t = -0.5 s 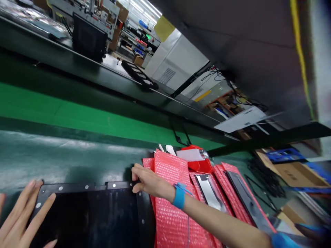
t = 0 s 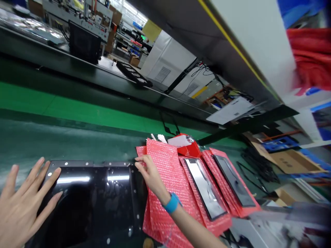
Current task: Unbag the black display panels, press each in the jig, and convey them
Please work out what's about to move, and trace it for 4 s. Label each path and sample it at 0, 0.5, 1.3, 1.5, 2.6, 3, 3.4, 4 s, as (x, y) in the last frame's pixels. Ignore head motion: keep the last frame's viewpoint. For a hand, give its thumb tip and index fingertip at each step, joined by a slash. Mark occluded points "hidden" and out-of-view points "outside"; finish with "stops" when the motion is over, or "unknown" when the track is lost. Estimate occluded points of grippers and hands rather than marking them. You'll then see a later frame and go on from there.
black display panel: (85, 205) (86, 204) (93, 209) (92, 204) (89, 206) (107, 187) (86, 100) (92, 104)
black display panel: (204, 187) (204, 187) (204, 187) (204, 187) (204, 187) (204, 187) (204, 187) (218, 191)
right hand: (137, 163)/(137, 162) (131, 225)/(136, 179) (112, 181)/(106, 167) (107, 174)/(97, 165) (115, 172)/(112, 164) (141, 157)/(137, 157) (172, 190)/(179, 175) (206, 206)/(213, 197)

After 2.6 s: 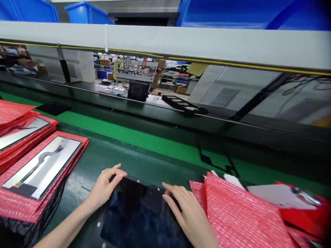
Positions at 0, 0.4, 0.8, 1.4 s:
black display panel: (142, 217) (158, 205) (140, 129) (145, 133)
left hand: (123, 173)/(125, 177) (130, 178)/(131, 164) (127, 124)/(126, 119) (159, 134)/(159, 128)
right hand: (166, 196)/(162, 188) (195, 187)/(190, 189) outside outside

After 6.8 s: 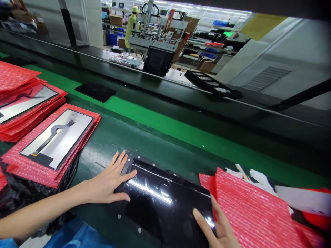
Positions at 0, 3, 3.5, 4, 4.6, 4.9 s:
black display panel: (167, 203) (156, 204) (158, 206) (165, 212) (167, 215) (169, 216)
left hand: (128, 198)/(138, 171) (120, 207)/(126, 176) (123, 219)/(125, 176) (125, 229)/(126, 177) (114, 179)/(131, 181) (135, 196)/(140, 183)

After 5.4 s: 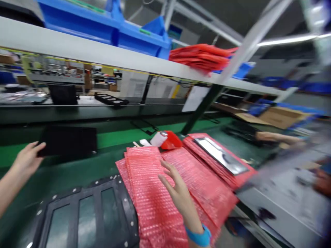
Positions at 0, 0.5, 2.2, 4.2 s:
black display panel: (69, 142) outside stops
bunch of red bubble bags: (153, 196) (165, 192) hidden hidden
thin black plastic frame: (144, 126) (144, 126) hidden (118, 128)
right hand: (163, 173)/(163, 161) (204, 179)/(203, 185) unknown

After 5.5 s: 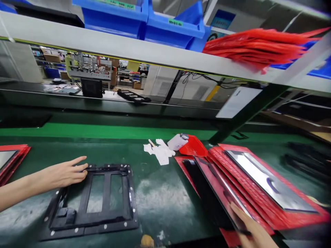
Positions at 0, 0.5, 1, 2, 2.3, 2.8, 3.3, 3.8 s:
black display panel: (220, 193) (204, 191) (184, 188) (98, 183) (97, 182) (99, 185) (96, 189) (99, 191)
left hand: (75, 177)/(84, 182) (76, 175)/(83, 180) (65, 180)/(82, 174) (64, 197)/(71, 177) (64, 198)/(71, 177) (63, 195)/(70, 176) (61, 194)/(71, 177) (66, 206)/(73, 177)

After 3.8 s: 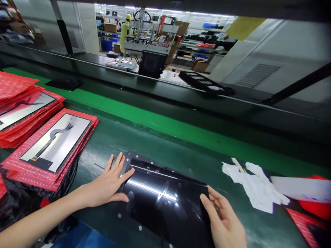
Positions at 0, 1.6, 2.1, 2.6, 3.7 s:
black display panel: (165, 203) (151, 198) (148, 200) (150, 200) (163, 208)
right hand: (203, 191)/(205, 185) (195, 181)/(199, 180) outside/(206, 206) (199, 239)/(209, 211) (178, 175)/(168, 166)

